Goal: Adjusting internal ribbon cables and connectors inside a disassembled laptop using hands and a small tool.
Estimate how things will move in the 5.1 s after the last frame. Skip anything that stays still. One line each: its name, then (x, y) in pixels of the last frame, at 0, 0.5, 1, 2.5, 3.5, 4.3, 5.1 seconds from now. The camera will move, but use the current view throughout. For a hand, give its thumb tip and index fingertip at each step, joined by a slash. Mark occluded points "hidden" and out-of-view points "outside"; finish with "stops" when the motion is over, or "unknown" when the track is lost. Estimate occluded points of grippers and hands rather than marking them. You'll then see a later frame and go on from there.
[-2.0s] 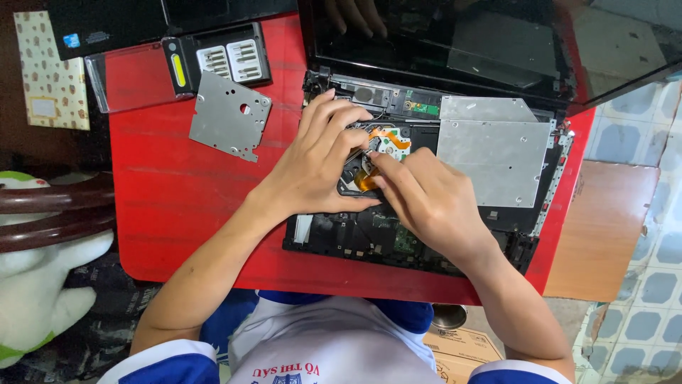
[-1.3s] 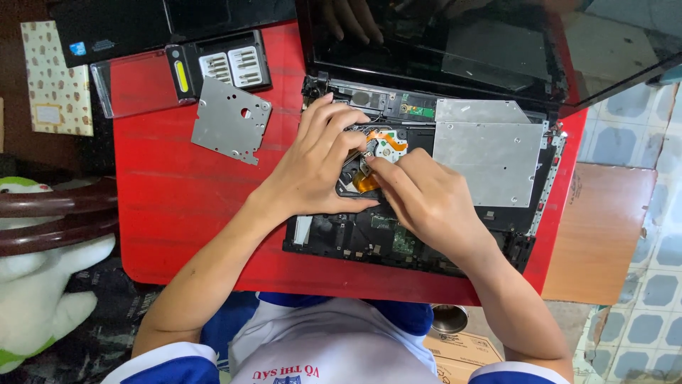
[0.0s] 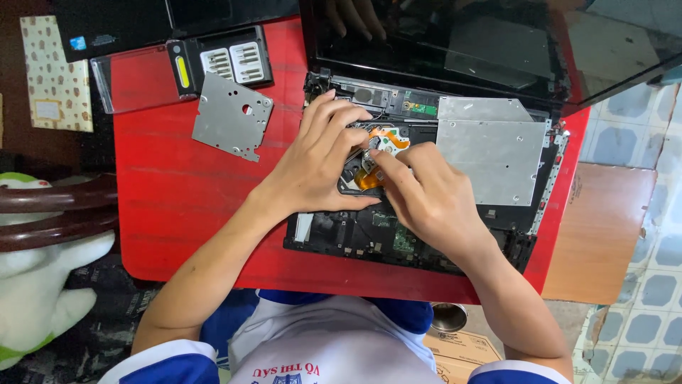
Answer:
optical drive with silver casing and orange ribbon cable: (438, 154) (438, 154) (438, 154) (439, 155) (439, 148) (441, 171) (454, 176)
left hand: (381, 195)/(366, 144) (382, 196)/(366, 145) (382, 194)/(366, 144) (382, 197)/(364, 145) (381, 196)/(360, 144) (388, 212)/(367, 152) (410, 220)/(394, 161)
right hand: (392, 166)/(376, 156) (387, 169)/(379, 157) (392, 169)/(375, 158) (392, 148)/(380, 119) (384, 136)/(379, 112) (388, 155)/(380, 128) (474, 147)/(482, 119)

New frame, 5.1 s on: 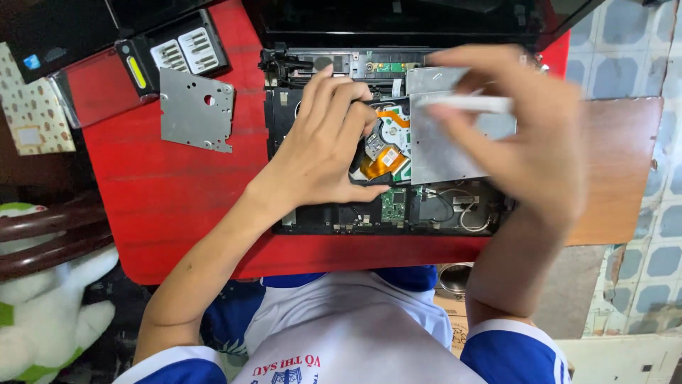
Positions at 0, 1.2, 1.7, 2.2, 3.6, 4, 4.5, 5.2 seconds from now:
optical drive with silver casing and orange ribbon cable: (428, 134) (439, 126) (436, 129) (434, 129) (426, 129) (430, 133) (435, 134) (415, 139)
small white screwdriver: (471, 103) (559, 58) (564, 58) (568, 57) (424, 85) hidden hidden (427, 109)
left hand: (392, 187)/(363, 129) (398, 180)/(367, 134) (392, 182)/(365, 135) (389, 183)/(373, 124) (377, 184)/(369, 97) (379, 185)/(370, 99) (382, 188)/(370, 104) (377, 191)/(365, 107)
right hand: (438, 99)/(440, 67) (541, 57)/(528, 59) (546, 72)/(534, 63) (541, 71)/(531, 59) (402, 90)/(422, 86) (410, 97)/(415, 90) (419, 107)/(422, 94) (409, 106)/(409, 85)

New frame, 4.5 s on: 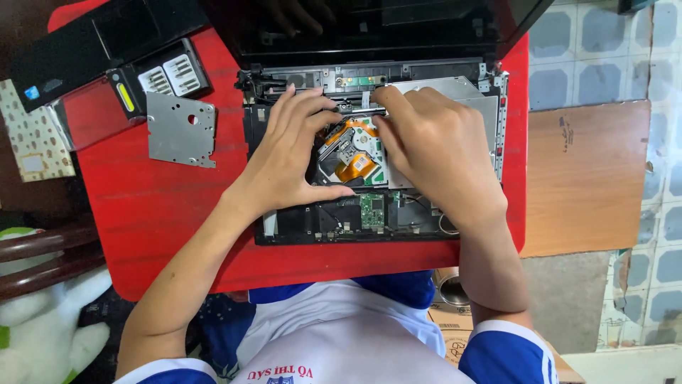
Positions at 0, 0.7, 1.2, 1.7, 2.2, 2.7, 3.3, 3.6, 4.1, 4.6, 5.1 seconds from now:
optical drive with silver casing and orange ribbon cable: (403, 140) (390, 144) (393, 142) (392, 141) (395, 140) (396, 139) (400, 147) stops
right hand: (383, 115)/(384, 102) (373, 114)/(371, 94) (379, 119)/(374, 91) (379, 113)/(377, 94) (380, 117)/(364, 79) (375, 114)/(374, 102) (385, 136)/(360, 97) (376, 124)/(366, 114) (382, 120)/(369, 99) (382, 128)/(360, 104) (387, 117)/(365, 88)

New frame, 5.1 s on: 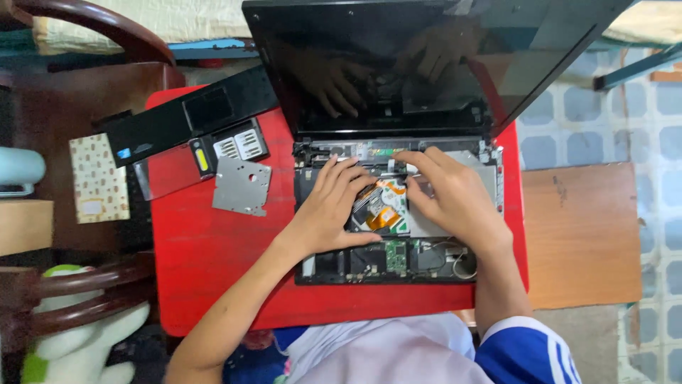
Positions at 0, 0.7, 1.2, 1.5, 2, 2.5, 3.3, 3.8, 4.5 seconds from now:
left hand: (383, 239)/(377, 178) (383, 237)/(376, 178) (385, 238)/(375, 175) (376, 222)/(365, 168) (355, 191)/(351, 176) stops
right hand: (411, 178)/(395, 157) (407, 177)/(393, 160) (402, 178)/(391, 158) (404, 177)/(392, 162) (398, 176)/(389, 155) (389, 176)/(381, 159) (395, 180)/(381, 164) (380, 188)/(365, 174) (379, 188)/(365, 177)

